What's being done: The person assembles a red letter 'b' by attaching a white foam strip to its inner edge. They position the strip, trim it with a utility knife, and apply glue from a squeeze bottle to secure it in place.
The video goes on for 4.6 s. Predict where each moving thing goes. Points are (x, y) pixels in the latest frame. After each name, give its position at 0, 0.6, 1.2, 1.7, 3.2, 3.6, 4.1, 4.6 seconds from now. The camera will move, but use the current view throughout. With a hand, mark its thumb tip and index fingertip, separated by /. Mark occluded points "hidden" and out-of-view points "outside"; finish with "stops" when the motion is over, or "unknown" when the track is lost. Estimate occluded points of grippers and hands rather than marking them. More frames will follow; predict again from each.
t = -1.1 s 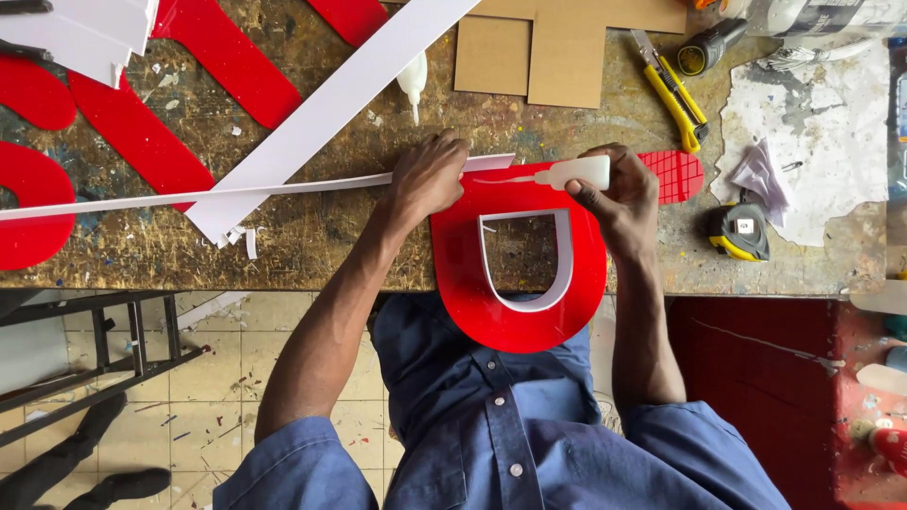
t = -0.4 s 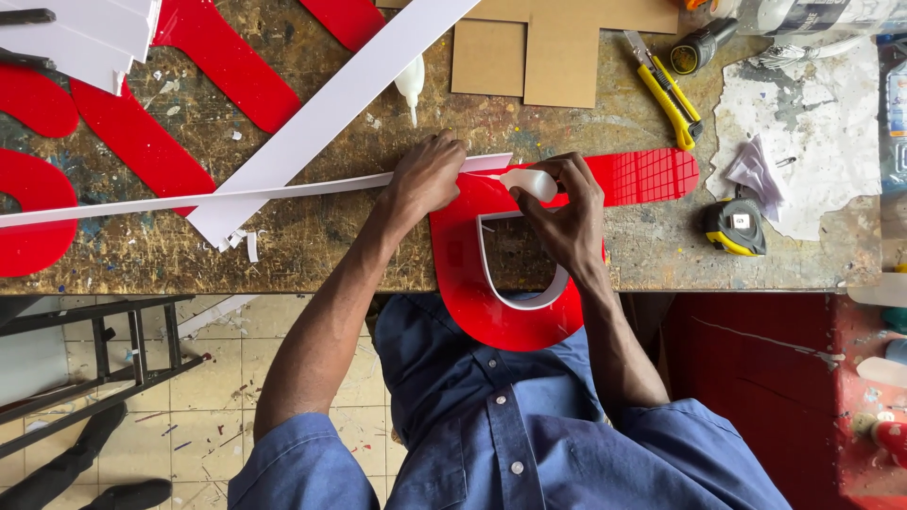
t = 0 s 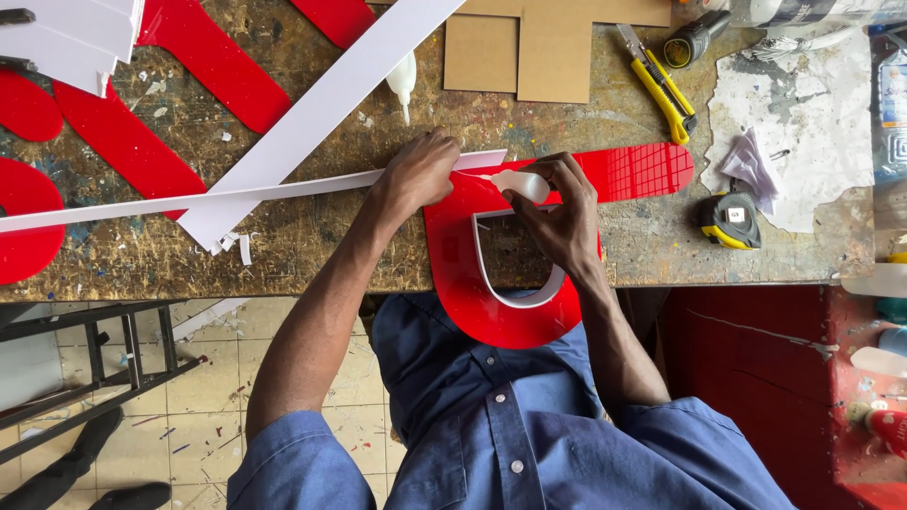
translucent glue squeeze bottle: (522, 186) (522, 187) (518, 186) (537, 189) (601, 120) (609, 103) (620, 99) (620, 94)
left hand: (429, 174)/(448, 166) (432, 175)/(446, 166) (432, 177)/(447, 166) (437, 179)/(447, 168) (443, 175)/(453, 161) stops
right hand: (506, 189)/(522, 172) (508, 189)/(524, 173) (504, 192)/(520, 174) (521, 191)/(540, 175) (573, 129)/(592, 111) (594, 118)/(616, 88) (611, 116)/(629, 96) (559, 138)/(552, 130)

